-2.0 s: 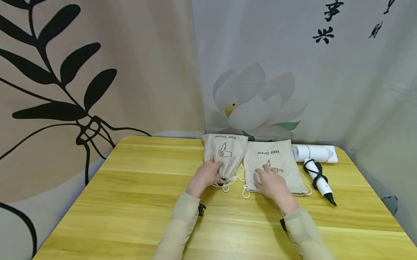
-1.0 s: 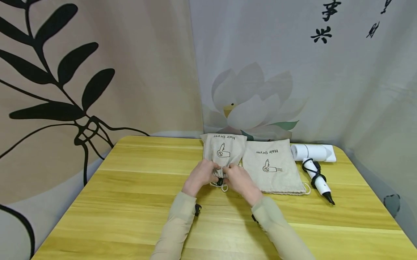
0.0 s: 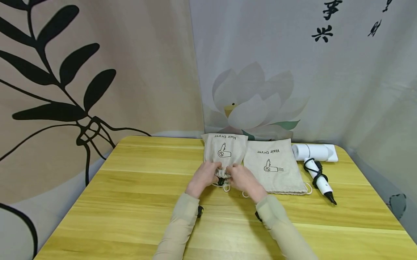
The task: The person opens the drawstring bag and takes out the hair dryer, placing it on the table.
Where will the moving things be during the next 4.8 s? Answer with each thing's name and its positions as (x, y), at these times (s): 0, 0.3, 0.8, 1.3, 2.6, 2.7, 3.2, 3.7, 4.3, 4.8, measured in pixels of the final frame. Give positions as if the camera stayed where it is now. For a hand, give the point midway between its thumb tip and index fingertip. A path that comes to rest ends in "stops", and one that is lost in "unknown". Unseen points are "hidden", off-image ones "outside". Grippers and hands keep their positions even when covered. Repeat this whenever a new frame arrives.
left hand: (214, 175) (214, 175) (214, 175) (214, 174) (213, 173) (213, 174) (211, 174) (211, 172) (208, 172) (202, 174)
right hand: (226, 178) (228, 178) (229, 178) (228, 176) (232, 177) (232, 177) (234, 177) (237, 176) stops

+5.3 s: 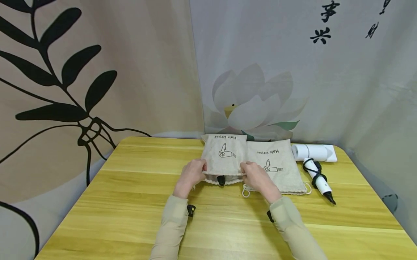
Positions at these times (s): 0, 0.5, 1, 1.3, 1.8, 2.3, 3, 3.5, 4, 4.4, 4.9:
left hand: (200, 174) (198, 174) (197, 174) (197, 175) (197, 175) (198, 174) (203, 174) (211, 168) (215, 169) stops
right hand: (243, 175) (243, 175) (245, 175) (247, 176) (248, 177) (245, 176) (220, 173) (221, 158) (221, 156) (220, 158) (219, 159)

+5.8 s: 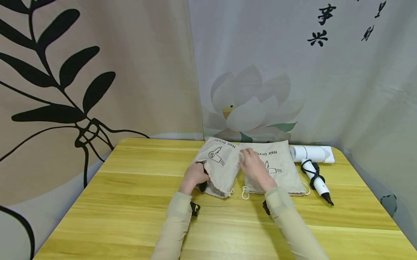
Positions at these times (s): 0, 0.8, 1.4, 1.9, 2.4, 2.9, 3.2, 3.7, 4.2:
pink hair dryer with black cord: (203, 184) (199, 186) (192, 186) (191, 179) (191, 177) (189, 177) (187, 177) (186, 177) (188, 171)
left hand: (203, 178) (201, 180) (195, 179) (191, 178) (188, 179) (184, 182) (181, 181) (181, 181) (186, 171)
right hand: (236, 156) (240, 156) (245, 161) (247, 161) (250, 161) (251, 162) (252, 162) (251, 163) (236, 164)

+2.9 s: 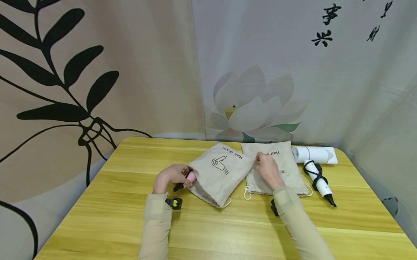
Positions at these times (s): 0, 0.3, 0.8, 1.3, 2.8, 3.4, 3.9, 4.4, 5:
pink hair dryer with black cord: (192, 176) (189, 176) (189, 177) (190, 171) (184, 174) (181, 175) (182, 177) stops
left hand: (186, 181) (183, 181) (183, 180) (188, 171) (178, 177) (174, 179) (171, 180) stops
right hand: (253, 162) (254, 162) (253, 163) (238, 164) (237, 171) (236, 171) (236, 171) (236, 171) (231, 166)

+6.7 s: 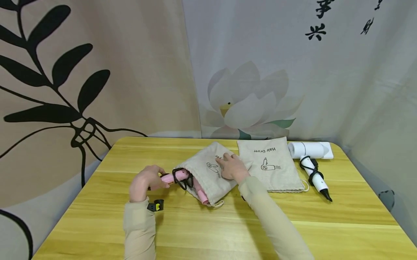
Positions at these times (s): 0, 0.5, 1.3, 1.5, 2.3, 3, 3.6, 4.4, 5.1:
beige drawstring hair dryer bag: (210, 172) (210, 172) (209, 170) (210, 164) stops
left hand: (163, 180) (160, 182) (159, 179) (161, 177) (160, 176) (158, 178) (156, 178) (154, 180) (150, 184)

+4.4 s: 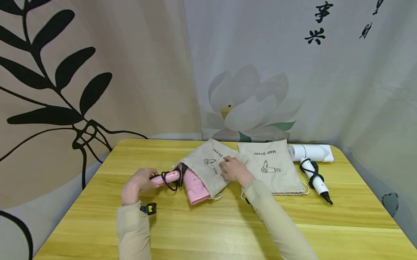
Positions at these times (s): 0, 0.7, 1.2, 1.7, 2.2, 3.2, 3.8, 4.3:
pink hair dryer with black cord: (187, 182) (182, 187) (181, 188) (173, 187) (167, 184) (158, 160) (158, 157) (158, 156)
left hand: (155, 182) (150, 186) (148, 187) (139, 189) (134, 187) (133, 176) (139, 176) (140, 176)

